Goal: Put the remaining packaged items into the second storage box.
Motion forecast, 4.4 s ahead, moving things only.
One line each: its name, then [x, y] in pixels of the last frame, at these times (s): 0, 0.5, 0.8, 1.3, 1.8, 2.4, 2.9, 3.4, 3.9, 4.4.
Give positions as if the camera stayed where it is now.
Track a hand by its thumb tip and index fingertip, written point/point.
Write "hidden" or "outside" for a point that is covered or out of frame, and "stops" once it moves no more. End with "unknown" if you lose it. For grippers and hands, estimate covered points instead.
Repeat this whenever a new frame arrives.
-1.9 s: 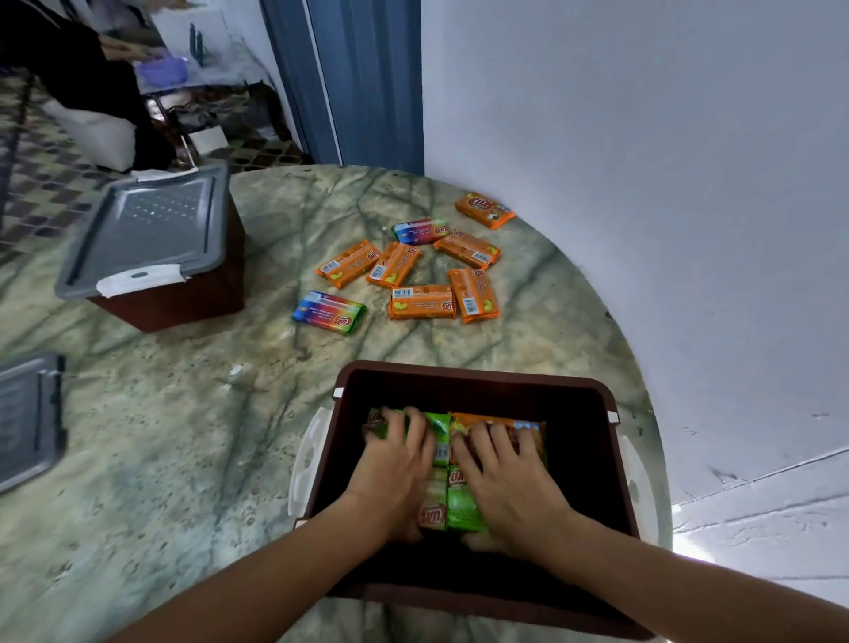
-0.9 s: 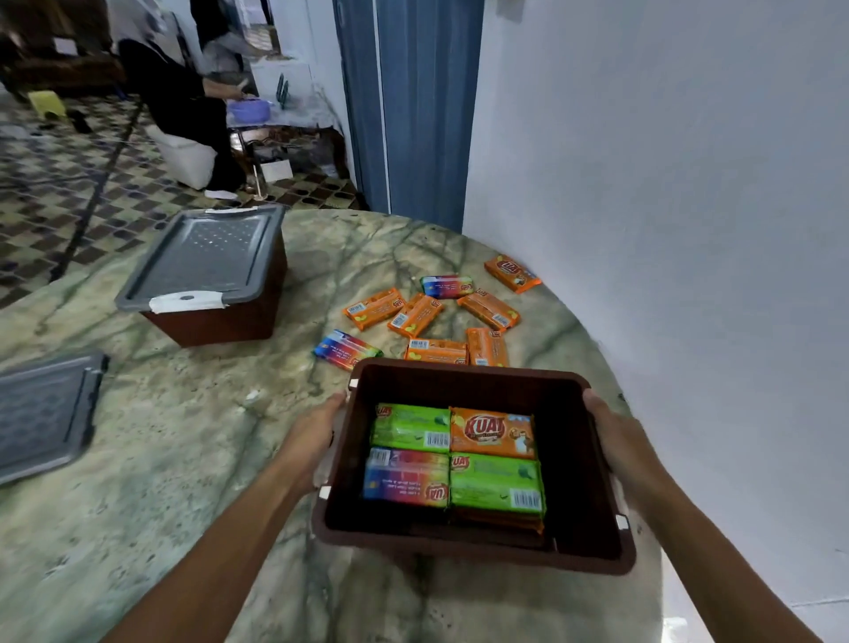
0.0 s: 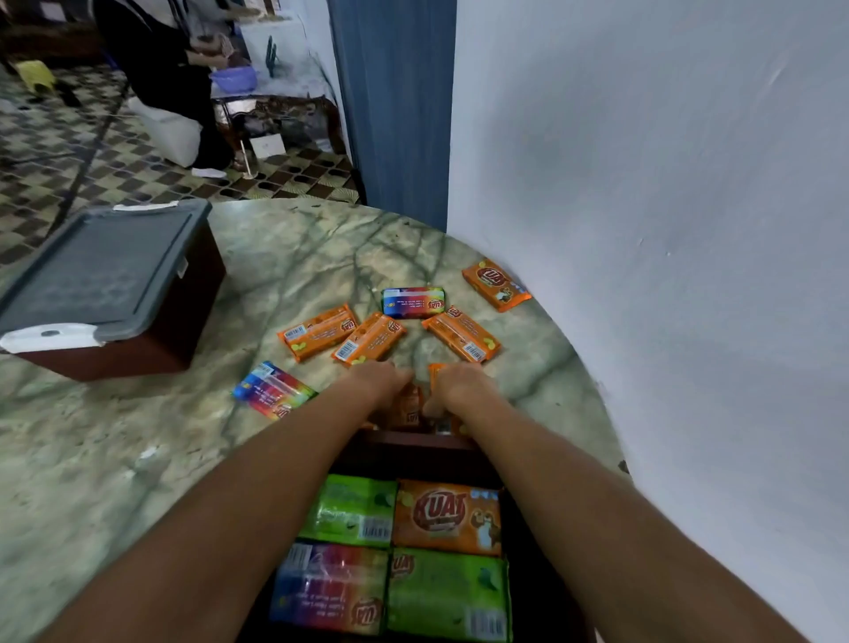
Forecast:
orange soap packet: [402, 406] [353, 475] [366, 515] [360, 506] [328, 504] stops
orange soap packet: [443, 398] [450, 469] [435, 527] [414, 509] [437, 513] stops
rainbow soap packet: [275, 391] [275, 391] [275, 391] [275, 391] [275, 391] [287, 406] [286, 358] [354, 581] [363, 578] [362, 572]
orange soap packet: [369, 341] [369, 341] [369, 341] [369, 341] [369, 341] [360, 359] [387, 356] [442, 593] [445, 573] [419, 572]
left hand: [389, 421]/[405, 380] [333, 530]/[382, 424] [332, 530]/[363, 475] [328, 503]/[348, 477] [290, 465]/[322, 445] [272, 422]/[292, 375] [272, 412]/[285, 335] [323, 615]/[350, 545] [351, 638]/[396, 491] [363, 613]/[401, 489]
right hand: [425, 409]/[449, 384] [472, 528]/[441, 419] [484, 567]/[436, 481] [454, 555]/[410, 506] [388, 406]/[351, 384] [376, 353]/[363, 330] [386, 409]/[410, 343] [463, 640]/[445, 548] [461, 513]/[500, 470] outside/[417, 489]

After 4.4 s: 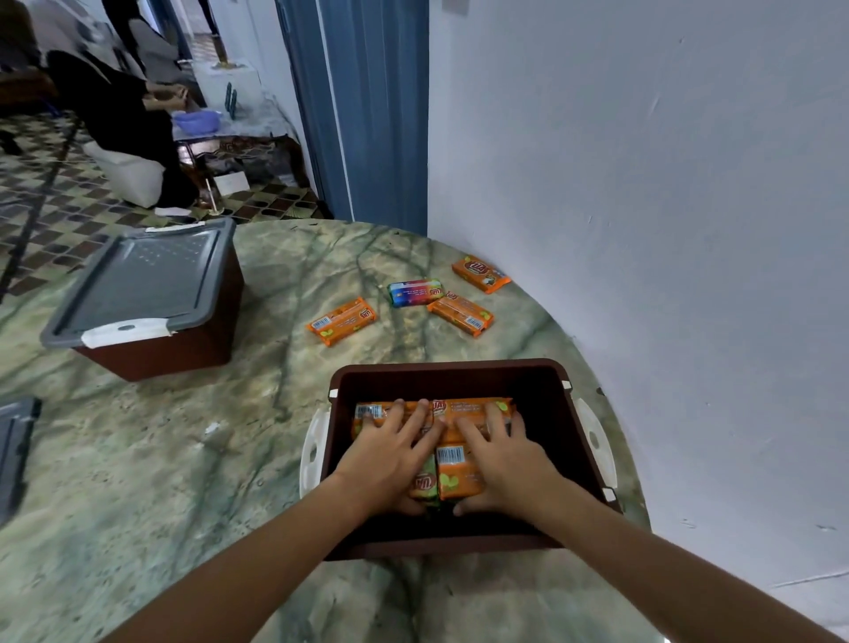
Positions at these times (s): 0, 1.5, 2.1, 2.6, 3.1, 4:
rainbow soap packet: [421, 477] [400, 415] stops
orange soap packet: [464, 469] [479, 406] stops
orange soap packet: [342, 320] [355, 313] [363, 306] [426, 351] [414, 366] [393, 361]
orange soap packet: [460, 314] [461, 309] [445, 293] [481, 348] [454, 362] [470, 354]
orange KUAT logo soap packet: [480, 274] [480, 274] [480, 274] [480, 274] [480, 274] [469, 260]
left hand: [426, 504]/[443, 409] [357, 304]/[344, 294] [364, 319]/[365, 292] [420, 367]/[437, 323] [403, 376]/[399, 359] [410, 295]/[414, 273]
right hand: [457, 516]/[455, 408] [462, 285]/[459, 281] [452, 312]/[447, 276] [496, 375]/[460, 321] [470, 371]/[443, 349] [474, 276]/[465, 256]

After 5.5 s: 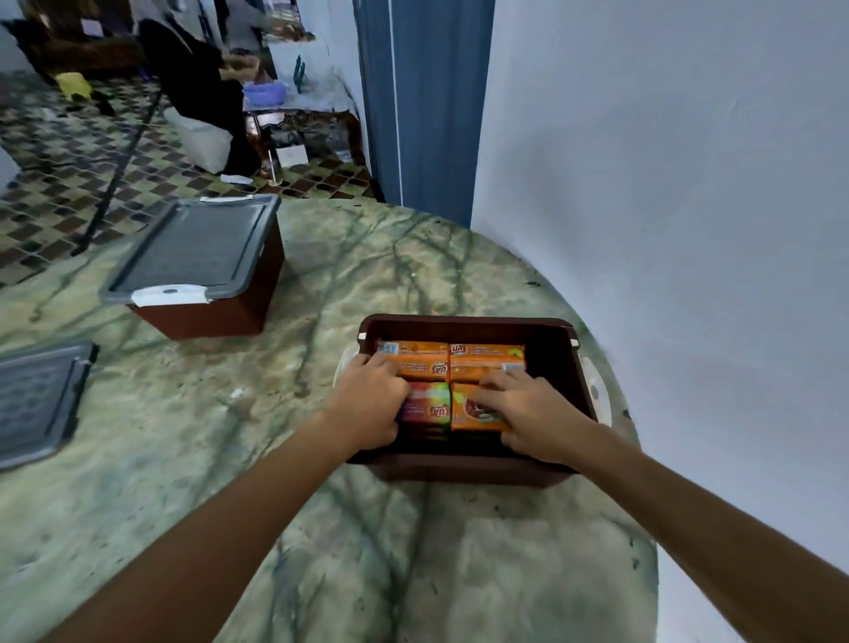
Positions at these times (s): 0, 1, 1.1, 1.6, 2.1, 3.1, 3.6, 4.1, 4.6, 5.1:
brown storage box with white latches: [471, 400] [471, 400] [471, 400] [471, 400] [471, 400] [470, 399] [471, 400] [471, 417] [232, 513] outside
orange soap packet: [413, 358] [413, 358] [413, 358] [413, 358] [413, 358] [411, 357] [409, 360] [399, 375] [125, 491] outside
orange soap packet: [487, 361] [487, 361] [487, 361] [487, 361] [487, 361] [486, 360] [485, 364] [477, 375] [231, 461] outside
rainbow soap packet: [423, 403] [379, 389] [382, 395] [381, 392] [381, 394] [408, 402] [409, 400] [402, 418] [145, 549] outside
orange KUAT logo soap packet: [478, 407] [487, 407] [491, 406] [491, 406] [489, 406] [487, 403] [485, 406] [478, 423] [232, 531] outside
left hand: [401, 420]/[411, 392] [454, 445]/[472, 356] [464, 447]/[489, 359] [460, 444]/[490, 358] [454, 446]/[487, 362] [363, 337]/[355, 370] [362, 336]/[356, 369] [361, 359]/[370, 388] [56, 489]/[91, 516] outside
right hand: [501, 428]/[467, 387] [503, 353]/[507, 368] [503, 346]/[501, 368] [510, 354]/[488, 377] [478, 364]/[495, 375] [565, 341]/[568, 364] [566, 343]/[571, 365] [555, 352]/[551, 388] [332, 400]/[341, 436] [146, 511]/[142, 562]

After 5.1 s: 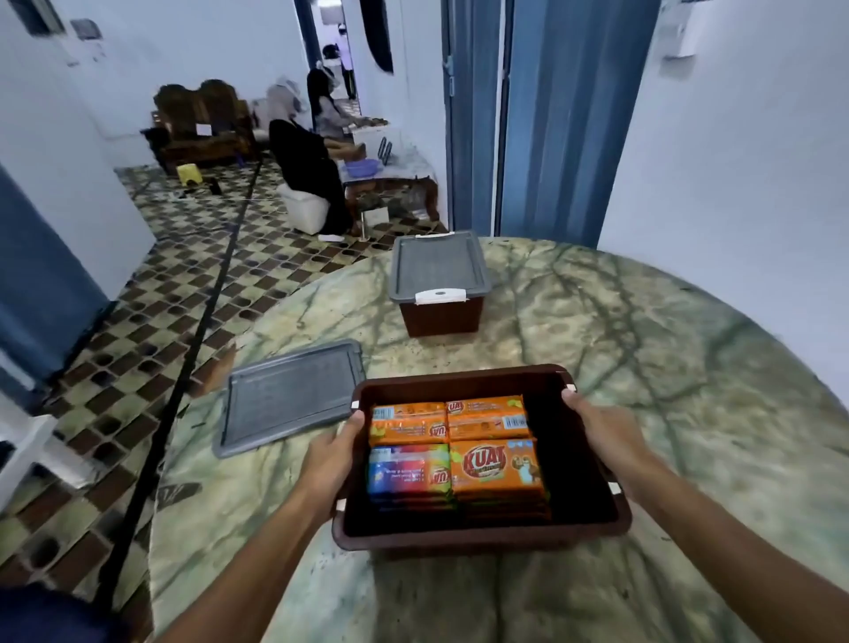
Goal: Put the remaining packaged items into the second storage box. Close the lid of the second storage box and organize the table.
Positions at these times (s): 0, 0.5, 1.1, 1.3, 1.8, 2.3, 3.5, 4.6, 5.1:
brown storage box with white latches: [478, 459] [449, 442] [440, 436] [461, 441] [483, 437] [465, 439] [465, 439] [428, 457] [428, 462]
grey plastic lid: [292, 394] [292, 394] [292, 394] [292, 394] [292, 394] [292, 394] [327, 307] [491, 431] [487, 429]
orange soap packet: [409, 422] [399, 394] [432, 374] [461, 380] [481, 382] [433, 360] [433, 360] hidden hidden
orange soap packet: [487, 418] [469, 408] [480, 425] [503, 439] [523, 437] [476, 411] [476, 411] hidden hidden
rainbow soap packet: [410, 471] [392, 435] [416, 405] [443, 407] [465, 407] [442, 396] [442, 396] hidden hidden
orange KUAT logo soap packet: [495, 465] [447, 448] [425, 441] [448, 451] [474, 448] [423, 418] [423, 418] hidden hidden
left hand: [364, 413]/[376, 431] [371, 379]/[377, 402] [434, 350]/[423, 367] [467, 349]/[454, 371] [484, 350]/[476, 370] [397, 336]/[397, 341] [304, 263]/[311, 254] [463, 369]/[472, 364] [462, 366]/[477, 356]
right hand: [566, 392]/[562, 427] [551, 408]/[539, 436] [557, 481]/[547, 518] [586, 511]/[555, 529] [613, 509]/[578, 538] [548, 421]/[582, 416] [370, 316]/[403, 302] [560, 534]/[570, 531] [564, 525]/[560, 545]

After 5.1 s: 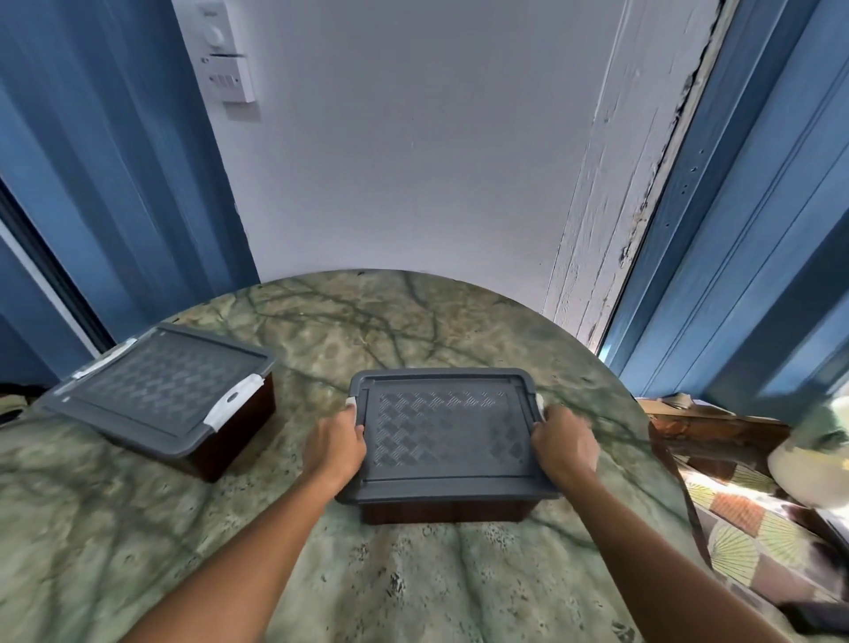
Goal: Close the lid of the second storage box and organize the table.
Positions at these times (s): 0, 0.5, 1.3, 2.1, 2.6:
brown storage box with white latches: [446, 504] [443, 504] [402, 505] stops
grey plastic lid: [446, 432] [443, 432] [409, 433] stops
brown storage box with grey lid: [166, 395] [166, 395] [167, 397] [212, 440] [202, 440]
left hand: [358, 423]/[352, 407] [383, 429]/[357, 395] [78, 368]/[77, 352] [133, 433]/[114, 426] [92, 428]/[107, 429]
right hand: [538, 421]/[544, 433] [515, 422]/[538, 413] [214, 410]/[228, 409] [275, 428]/[306, 400] [264, 442]/[281, 402]

